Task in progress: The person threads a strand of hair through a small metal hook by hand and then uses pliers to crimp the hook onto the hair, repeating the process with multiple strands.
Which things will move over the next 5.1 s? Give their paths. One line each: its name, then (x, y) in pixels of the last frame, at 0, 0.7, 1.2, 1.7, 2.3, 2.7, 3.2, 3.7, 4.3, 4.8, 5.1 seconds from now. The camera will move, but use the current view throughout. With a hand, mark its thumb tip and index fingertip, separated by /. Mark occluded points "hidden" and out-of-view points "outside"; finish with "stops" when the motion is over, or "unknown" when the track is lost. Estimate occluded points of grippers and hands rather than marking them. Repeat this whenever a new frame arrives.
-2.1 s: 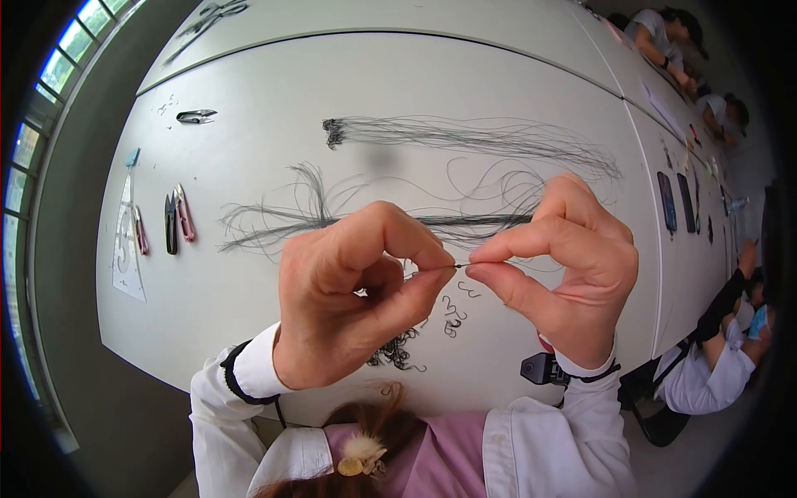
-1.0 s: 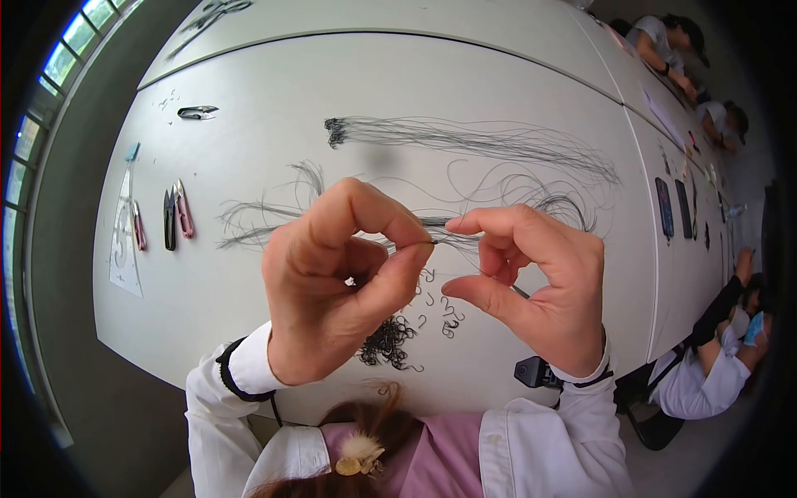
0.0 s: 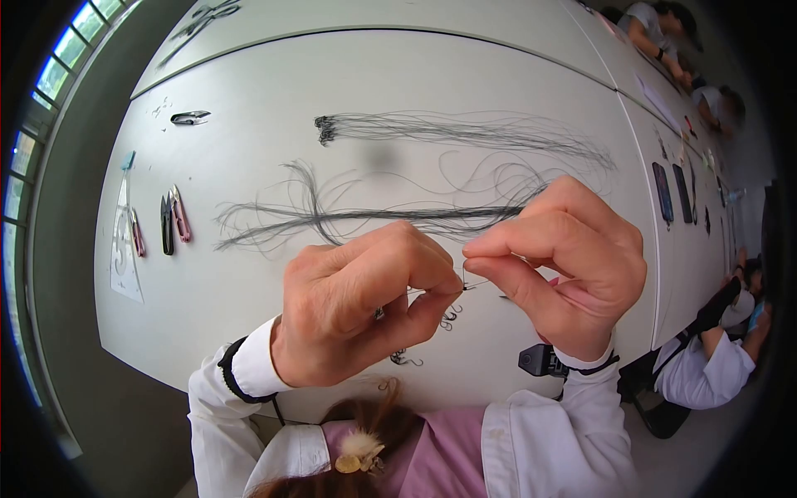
small metal hook: (463, 288) (445, 272) (435, 251) (447, 250) (418, 229) (421, 235) (444, 248) (454, 262) (443, 252) (430, 236) (436, 244)
single thin black strand: (464, 274) (447, 266) (457, 252) (451, 250) (431, 236) (425, 248) (445, 253) (455, 256) (445, 251) (456, 251) (440, 244)
left hand: (429, 286)/(428, 295) (425, 274)/(415, 269) (411, 259)/(404, 252) (424, 263)/(415, 249) (402, 233)/(389, 229) (403, 245)/(390, 240) (410, 263)/(413, 262) (425, 277)/(420, 272) (413, 256)/(413, 260) (407, 244)/(395, 238) (413, 252)/(409, 244)
right hand: (475, 255)/(484, 240) (434, 270)/(434, 262) (458, 267)/(461, 231) (456, 254)/(465, 240) (448, 272)/(458, 243) (461, 269)/(455, 262) (475, 278)/(468, 249) (460, 257)/(478, 236) (444, 268)/(445, 263) (458, 217)/(463, 189) (444, 264)/(454, 235)

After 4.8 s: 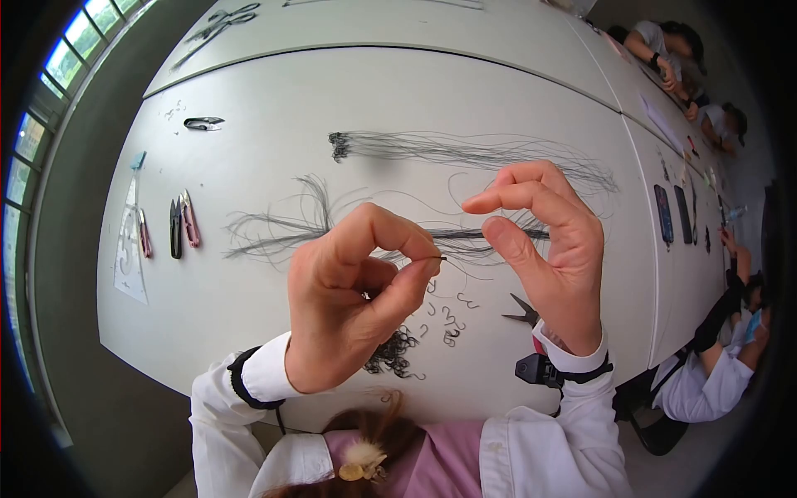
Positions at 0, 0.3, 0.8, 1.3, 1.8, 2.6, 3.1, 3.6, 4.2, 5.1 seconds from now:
small metal hook: (443, 258) (448, 265) (452, 267) (455, 268) (449, 270) (446, 269) (435, 260) (429, 251) (453, 268) (455, 275)
single thin black strand: (467, 273) (452, 265) (455, 266) (490, 280) (485, 276) (481, 274) (451, 260) (436, 254) (453, 279) (454, 270)
left hand: (421, 264)/(411, 258) (426, 272)/(424, 265) (424, 271)/(427, 270) (433, 278)/(427, 269) (431, 278)/(426, 269) (427, 276)/(416, 267) (417, 271)/(409, 261) (412, 259)/(404, 252) (427, 281)/(430, 276) (425, 278)/(432, 276)
right hand: (468, 241)/(475, 215) (454, 284)/(465, 258) (459, 280)/(464, 265) (471, 275)/(479, 263) (466, 278)/(469, 264) (465, 275)/(468, 260) (461, 279)/(478, 205) (419, 287)/(416, 285) (473, 311)/(467, 288) (457, 272)/(463, 264)

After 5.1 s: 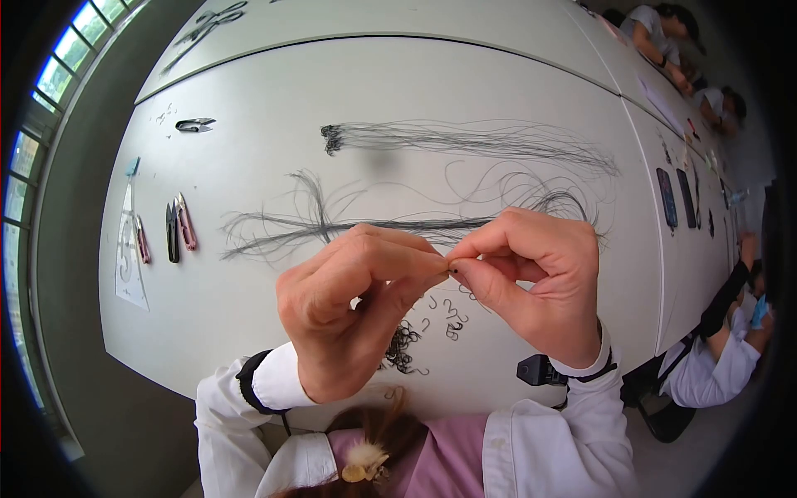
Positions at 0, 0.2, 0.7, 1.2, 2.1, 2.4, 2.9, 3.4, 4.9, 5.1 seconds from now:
small metal hook: (452, 270) (455, 273) (448, 264) (452, 264) (448, 259) (445, 258) (438, 252) (441, 258) (435, 249) (437, 251)
single thin black strand: (451, 264) (454, 266) (464, 269) (483, 266) (482, 265) (478, 269) (447, 252) (450, 258) (433, 258) (431, 267)
left hand: (421, 274)/(427, 272) (423, 269)/(426, 273) (412, 261)/(418, 263) (420, 268)/(423, 267) (421, 270)/(418, 263) (424, 267)/(416, 262) (422, 259)/(407, 255) (423, 266)/(409, 262) (397, 263)/(397, 262) (402, 261)/(397, 270)
right hand: (454, 266)/(461, 257) (435, 273)/(432, 267) (470, 285)/(468, 251) (471, 271)/(469, 255) (471, 264)/(469, 247) (472, 259)/(465, 246) (467, 265)/(469, 248) (467, 264)/(474, 255) (457, 281)/(436, 262) (466, 296)/(441, 282)

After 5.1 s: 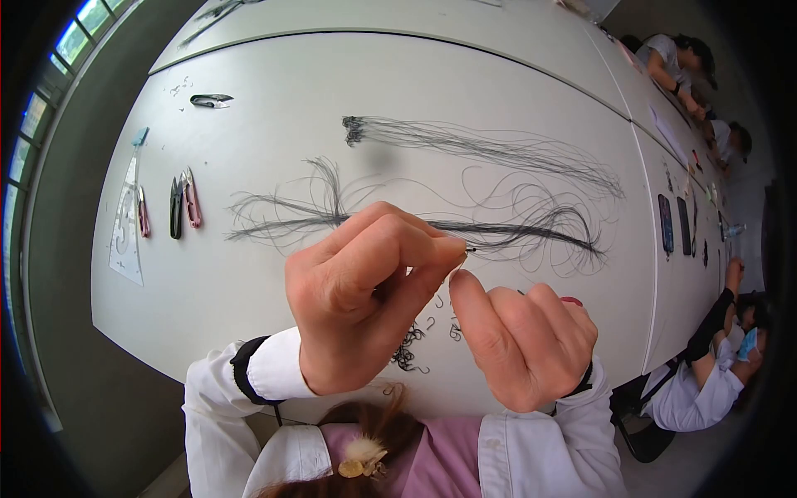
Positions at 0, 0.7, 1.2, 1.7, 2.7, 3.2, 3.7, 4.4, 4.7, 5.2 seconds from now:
small metal hook: (470, 249) (487, 277) (480, 271) (466, 255) (476, 271) (467, 254) (462, 245) (469, 248) (465, 253) (467, 256)
single thin black strand: (462, 264) (493, 264) (477, 265) (461, 268) (474, 265) (481, 265) (477, 255) (475, 248) (470, 250) (472, 254)
left hand: (434, 257)/(431, 264) (457, 279)/(458, 281) (446, 274)/(451, 278) (429, 260)/(434, 258) (445, 273)/(445, 277) (445, 259)/(435, 253) (440, 251)/(432, 244) (449, 271)/(445, 259) (442, 266)/(439, 257) (441, 269)/(437, 263)
right hand: (490, 295)/(472, 279) (519, 252)/(525, 239) (482, 264)/(487, 260) (486, 292)/(480, 275) (480, 263)/(484, 262) (465, 267)/(459, 241) (473, 279)/(482, 241) (484, 248)/(493, 239) (474, 255)/(483, 243) (482, 264)/(485, 253)

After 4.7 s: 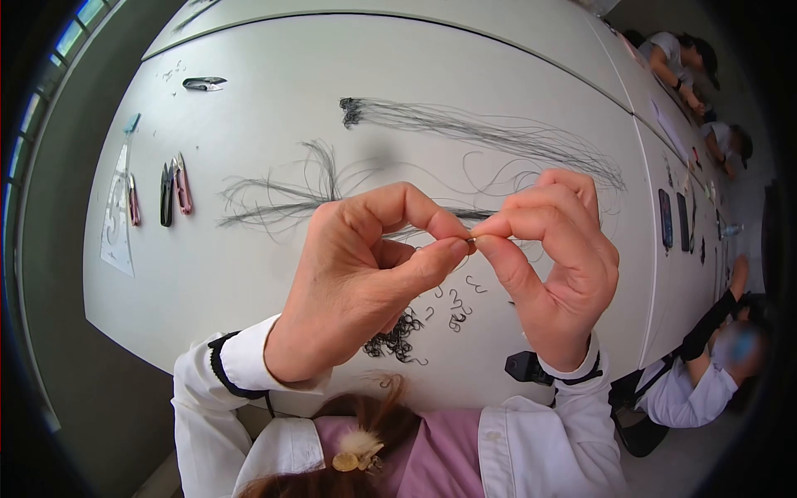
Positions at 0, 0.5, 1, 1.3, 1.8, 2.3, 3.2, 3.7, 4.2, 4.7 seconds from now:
small metal hook: (472, 240) (474, 244) (476, 247) (470, 247) (465, 247) (468, 249) (473, 244) (482, 269) (481, 278) (482, 280)
single thin black strand: (477, 238) (479, 242) (481, 243) (475, 243) (473, 246) (473, 249) (476, 241) (486, 254) (483, 270) (483, 271)
left hand: (447, 254)/(443, 244) (445, 258)/(442, 251) (447, 270)/(447, 259) (445, 265)/(441, 255) (442, 257)/(430, 251) (438, 257)/(429, 259) (445, 245)/(436, 246) (450, 270)/(448, 272) (450, 280)/(445, 280) (449, 283)/(445, 283)
right hand: (481, 243)/(492, 230) (489, 252)/(493, 241) (490, 254)/(498, 242) (480, 252)/(491, 243) (487, 261)/(492, 247) (481, 262)/(490, 243) (459, 262)/(455, 251) (490, 242)/(495, 233) (482, 276)/(492, 259) (485, 267)/(499, 249)

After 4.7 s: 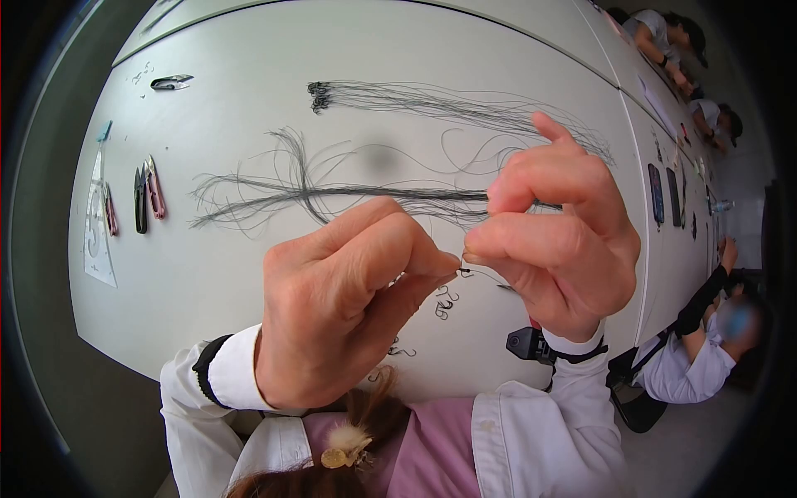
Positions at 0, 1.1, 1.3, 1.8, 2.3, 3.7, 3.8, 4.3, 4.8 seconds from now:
small metal hook: (463, 271) (467, 275) (467, 276) (466, 276) (466, 277) (435, 230) (439, 234) (453, 259) (461, 264)
single thin black strand: (463, 263) (469, 262) (469, 261) (467, 264) (468, 264) (427, 249) (432, 253) (456, 256) (456, 245)
left hand: (427, 276)/(421, 278) (427, 280)/(423, 287) (428, 280)/(423, 287) (427, 280)/(423, 287) (429, 281)/(425, 288) (388, 241)/(388, 243) (395, 245)/(394, 244) (411, 271)/(409, 268) (416, 270)/(409, 272)
right hand: (465, 258)/(479, 237) (472, 260)/(489, 236) (472, 259)/(487, 233) (472, 261)/(487, 238) (472, 267)/(487, 243) (446, 275)/(439, 266) (453, 284)/(445, 274) (470, 259)/(480, 245) (469, 235)/(481, 216)

